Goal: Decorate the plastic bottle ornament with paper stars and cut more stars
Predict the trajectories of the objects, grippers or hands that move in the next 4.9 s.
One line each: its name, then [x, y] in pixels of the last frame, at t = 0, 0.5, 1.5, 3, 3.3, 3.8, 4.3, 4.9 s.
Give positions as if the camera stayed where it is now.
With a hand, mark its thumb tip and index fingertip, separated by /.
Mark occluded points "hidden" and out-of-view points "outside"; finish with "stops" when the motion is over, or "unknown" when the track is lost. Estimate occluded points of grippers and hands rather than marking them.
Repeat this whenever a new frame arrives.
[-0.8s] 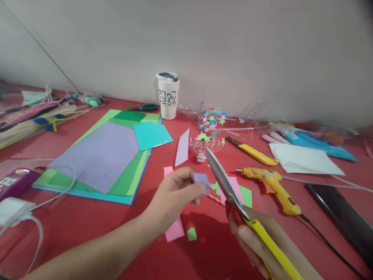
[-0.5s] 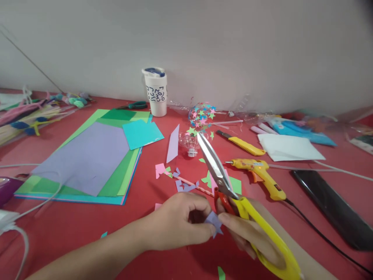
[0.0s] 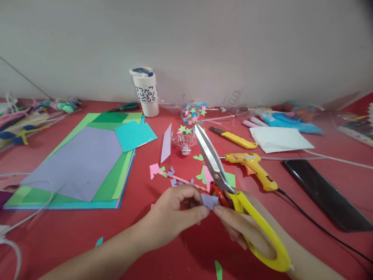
yellow-handled scissors: [234, 197] [235, 195] [219, 210] stops
small purple paper piece: [210, 201] [211, 200] [176, 160] [177, 160] [177, 160] [176, 160] [174, 162] [174, 162]
left hand: [208, 211]/[202, 212] [210, 204]/[201, 208] [171, 165]/[170, 173] stops
right hand: [206, 208]/[217, 212] [209, 198]/[214, 208] [211, 221]/[228, 223] [209, 218]/[215, 224] [209, 216]/[218, 225] [206, 214]/[225, 223] [206, 215]/[223, 220] [211, 214]/[223, 224]

